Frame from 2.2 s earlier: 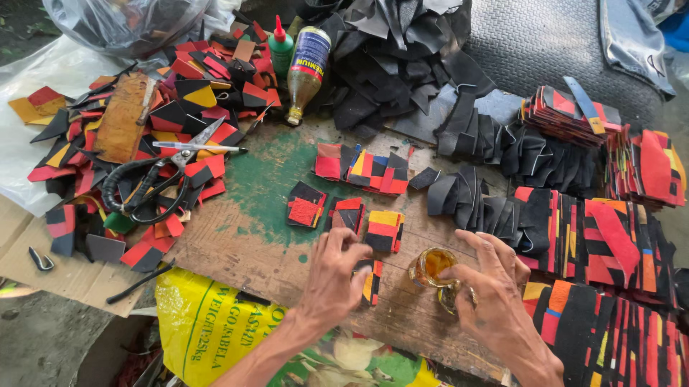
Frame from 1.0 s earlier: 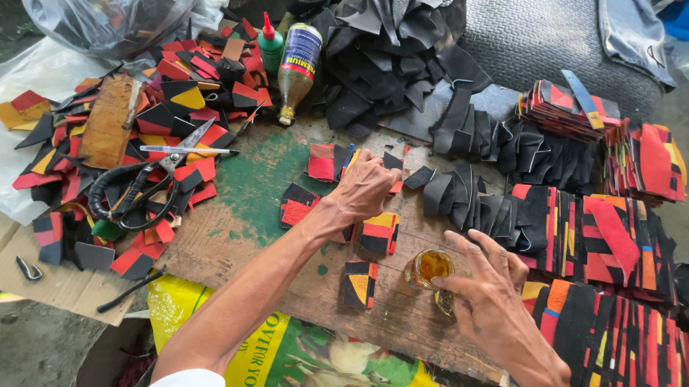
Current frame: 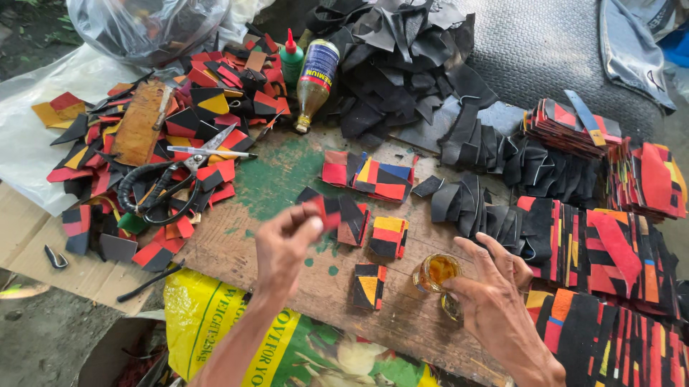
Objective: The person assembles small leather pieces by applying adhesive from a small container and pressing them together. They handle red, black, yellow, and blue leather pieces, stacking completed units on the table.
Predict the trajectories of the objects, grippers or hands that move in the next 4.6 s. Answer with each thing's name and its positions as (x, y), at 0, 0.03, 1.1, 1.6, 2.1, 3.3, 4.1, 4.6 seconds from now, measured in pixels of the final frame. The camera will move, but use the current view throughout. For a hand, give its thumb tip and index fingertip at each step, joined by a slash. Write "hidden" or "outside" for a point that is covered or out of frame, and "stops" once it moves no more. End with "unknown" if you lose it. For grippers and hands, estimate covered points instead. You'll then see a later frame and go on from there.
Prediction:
black and red leather patch: (326, 214) (322, 222) (395, 292) (393, 281) (388, 277) (367, 282) (362, 287) (362, 287)
left hand: (316, 225)/(318, 213) (319, 235)/(320, 223) (391, 311)/(400, 277) (389, 300)/(395, 266) (389, 292)/(393, 261) (366, 288)/(369, 268) (340, 194)/(347, 171) (337, 185)/(334, 182)
right hand: (466, 299)/(446, 288) (465, 299)/(447, 288) (405, 326)/(423, 267) (399, 336)/(411, 284) (412, 331)/(403, 299) (465, 294)/(448, 283) (471, 305)/(449, 290) (474, 305)/(449, 290)

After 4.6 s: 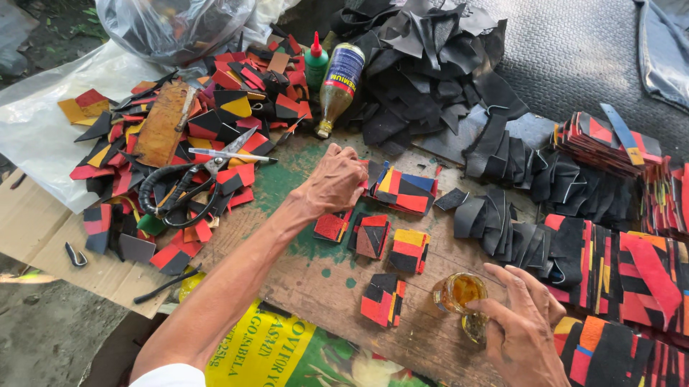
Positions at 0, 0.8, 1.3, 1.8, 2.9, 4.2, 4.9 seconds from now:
dark red and black leather patch: (363, 178) (370, 141) (357, 279) (366, 284) (394, 303) (351, 274) (374, 287)
left hand: (356, 191)/(353, 188) (361, 154)/(366, 142) (357, 260)/(353, 238) (373, 278)/(371, 264) (397, 313)/(401, 273) (365, 280)/(365, 249) (380, 299)/(381, 271)
right hand: (498, 325)/(472, 308) (487, 326)/(472, 306) (476, 319)/(473, 308) (478, 315)/(484, 298) (426, 339)/(421, 299) (483, 322)/(476, 304) (492, 318)/(473, 302)

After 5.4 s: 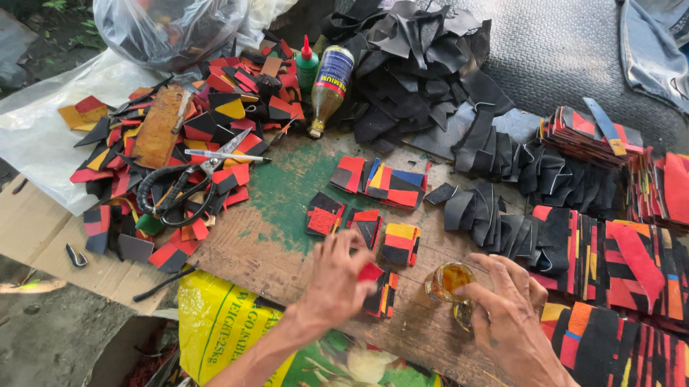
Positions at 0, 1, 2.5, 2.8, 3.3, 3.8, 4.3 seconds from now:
thin blue and red leather strip: (370, 175) (367, 181) hidden hidden (361, 136) (342, 170) (346, 170)
left hand: (370, 282)/(370, 256) (378, 162)/(376, 156) (379, 166)/(373, 162) (380, 166)/(371, 164) (356, 147)/(352, 149) (339, 161)/(335, 166) (345, 160)/(340, 163)
right hand: (478, 305)/(461, 294) (480, 315)/(460, 298) (405, 193)/(393, 159) (410, 194)/(397, 158) (408, 192)/(394, 160) stops

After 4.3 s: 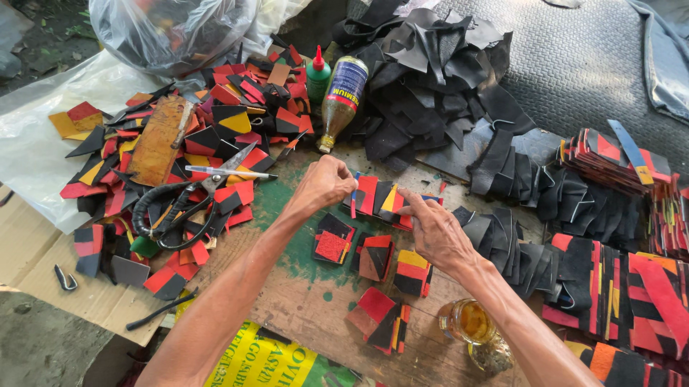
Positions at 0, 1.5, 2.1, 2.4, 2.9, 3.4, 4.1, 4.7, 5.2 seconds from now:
thin blue and red leather strip: (354, 196) (429, 353) (428, 369) (442, 379) (444, 375) (436, 356) (431, 339) (412, 335) (432, 347)
left hand: (353, 182)/(347, 184) (420, 362)/(430, 349) (421, 382)/(428, 354) outside/(441, 357) outside/(442, 349) (429, 372)/(431, 328) (424, 352)/(421, 308) (415, 351)/(404, 297) (442, 369)/(431, 314)
right hand: (417, 220)/(402, 188) (498, 364)/(472, 347) (501, 380)/(485, 367) outside/(468, 351) outside/(454, 354) outside/(438, 367) outside (505, 352)/(488, 345) (458, 378)/(501, 332)

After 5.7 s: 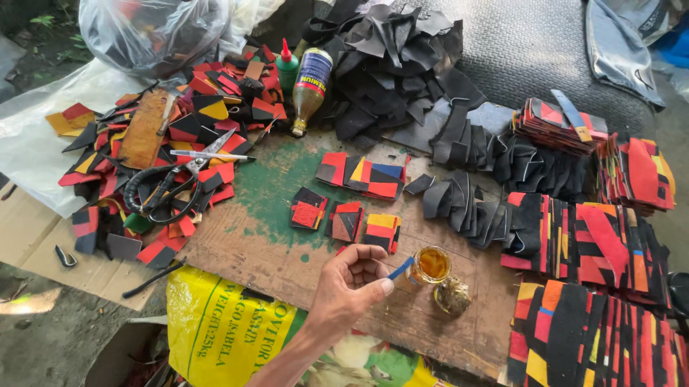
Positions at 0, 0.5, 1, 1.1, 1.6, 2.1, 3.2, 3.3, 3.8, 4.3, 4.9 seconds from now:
thin blue and red leather strip: (392, 276) (382, 268) (397, 277) (403, 283) (410, 289) (408, 284) (361, 268) stops
left hand: (390, 285)/(384, 257) (382, 276)/(375, 252) (389, 283)/(395, 265) (395, 288)/(401, 266) (402, 298)/(411, 270) (401, 289)/(406, 261) (359, 272)/(364, 251) (359, 274)/(365, 254) (360, 276)/(364, 253) (352, 262)/(364, 242) (366, 178)/(349, 169)
right hand: (405, 316)/(428, 267) (417, 323)/(433, 275) (451, 327)/(479, 283) (442, 325)/(465, 278) (412, 327)/(428, 262) (415, 329)/(411, 286) (462, 285)/(444, 269) (459, 284)/(441, 270) (458, 277)/(443, 267) stops

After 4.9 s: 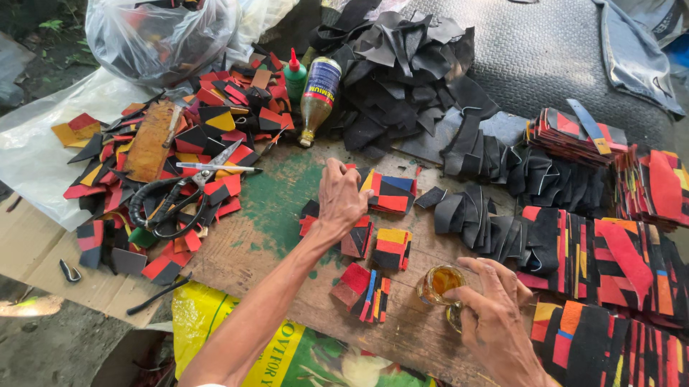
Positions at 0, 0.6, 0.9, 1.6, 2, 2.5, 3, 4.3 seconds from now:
yellow, red and black leather patch: (371, 186) (372, 185) (372, 185) (420, 305) (408, 305) (410, 306) (403, 291) (382, 280)
left hand: (371, 195)/(354, 186) (370, 188)/(356, 192) (369, 186)/(358, 191) (381, 299)/(382, 283) (406, 308)/(407, 280) (402, 313)/(406, 279) (401, 305)/(401, 268) (388, 280)/(368, 257)
right hand: (466, 305)/(451, 295) (466, 306)/(450, 293) (477, 301)/(463, 294) (422, 325)/(480, 273) (430, 331)/(470, 282) (436, 335)/(438, 283) (417, 349)/(417, 305) (461, 315)/(454, 297)

